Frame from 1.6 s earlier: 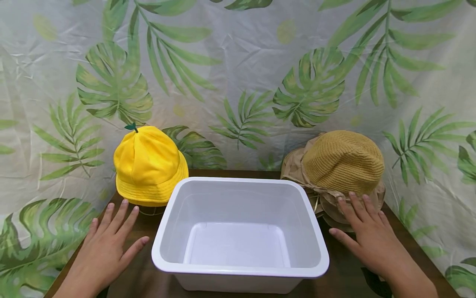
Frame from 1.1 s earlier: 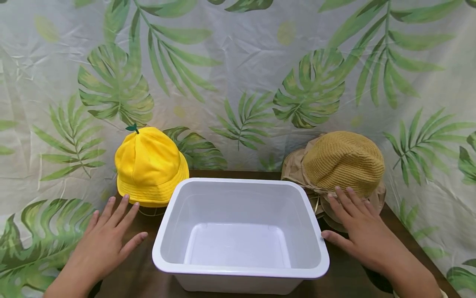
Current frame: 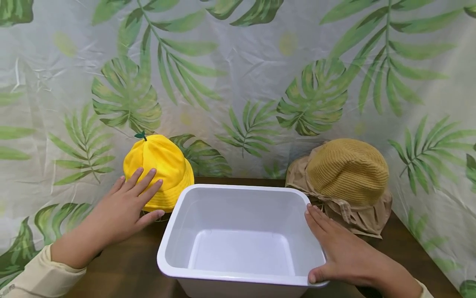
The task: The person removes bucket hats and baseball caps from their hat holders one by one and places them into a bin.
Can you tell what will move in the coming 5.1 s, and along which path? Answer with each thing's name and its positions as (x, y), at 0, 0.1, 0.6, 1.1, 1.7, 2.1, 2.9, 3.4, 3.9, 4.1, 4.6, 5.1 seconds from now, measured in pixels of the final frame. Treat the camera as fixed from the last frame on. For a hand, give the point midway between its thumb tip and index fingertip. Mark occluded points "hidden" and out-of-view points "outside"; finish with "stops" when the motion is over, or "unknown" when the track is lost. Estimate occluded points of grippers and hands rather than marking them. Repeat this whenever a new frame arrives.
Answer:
yellow bucket hat with green sprout: (158, 171) (158, 171) (158, 171) (158, 171) (158, 171) (158, 171) (161, 171) (162, 171) (161, 168) (161, 165) (162, 158) (168, 153)
left hand: (166, 197) (167, 192) (163, 168) (159, 146) (165, 138) (164, 139) (163, 139) (161, 138) (159, 134) (158, 131) (160, 121) (170, 115)

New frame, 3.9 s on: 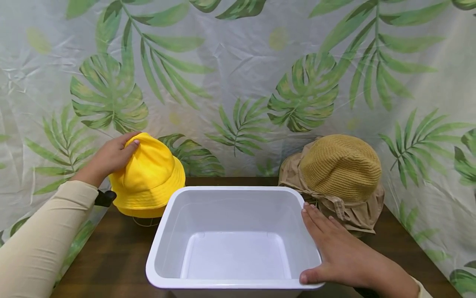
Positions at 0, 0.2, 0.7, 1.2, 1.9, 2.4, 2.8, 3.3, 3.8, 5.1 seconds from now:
yellow bucket hat with green sprout: (148, 171) (147, 168) (148, 161) (153, 156) (169, 155) (197, 171) (215, 196) (230, 219) (232, 227) (239, 232)
left hand: (145, 136) (144, 132) (145, 122) (155, 115) (174, 109) (199, 120) (219, 142) (238, 167) (248, 180) (262, 209)

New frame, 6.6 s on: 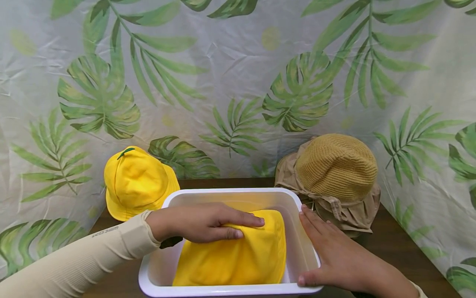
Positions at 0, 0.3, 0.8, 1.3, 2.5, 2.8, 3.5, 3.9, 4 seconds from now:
left hand: (256, 230) (252, 237) (246, 229) (227, 191) (150, 146) (144, 145) (139, 145) stops

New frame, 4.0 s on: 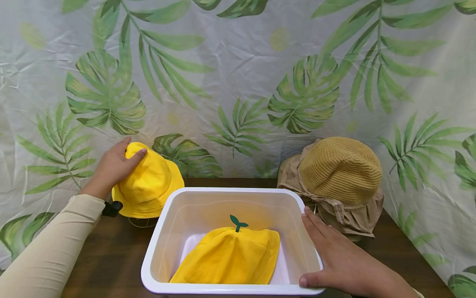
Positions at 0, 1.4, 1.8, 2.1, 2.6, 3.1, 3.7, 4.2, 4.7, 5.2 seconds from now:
yellow bucket hat with green sprout: (148, 180) (149, 178) (150, 178) (150, 177) (150, 176) (154, 172) (150, 166) (144, 167) (141, 167) (132, 166)
left hand: (142, 143) (143, 138) (144, 137) (143, 137) (141, 136) (136, 133) (130, 130) (122, 138) (115, 146) (101, 152)

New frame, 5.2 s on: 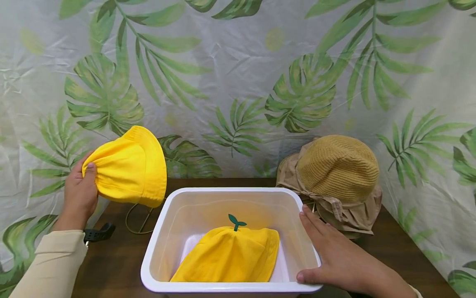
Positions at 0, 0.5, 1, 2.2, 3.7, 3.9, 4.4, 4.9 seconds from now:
yellow bucket hat with green sprout: (129, 167) (119, 164) (112, 163) (106, 174) (177, 196) (191, 207) (212, 231) (225, 236)
left hand: (99, 154) (86, 151) (79, 144) (84, 140) (191, 138) (212, 152) (248, 186) (260, 204)

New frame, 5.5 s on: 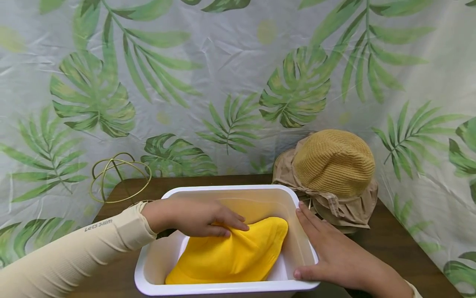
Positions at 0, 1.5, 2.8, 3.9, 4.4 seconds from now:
left hand: (243, 230) (168, 240) (171, 254) stops
right hand: (298, 237) (298, 235) (345, 163) (340, 149) (341, 147)

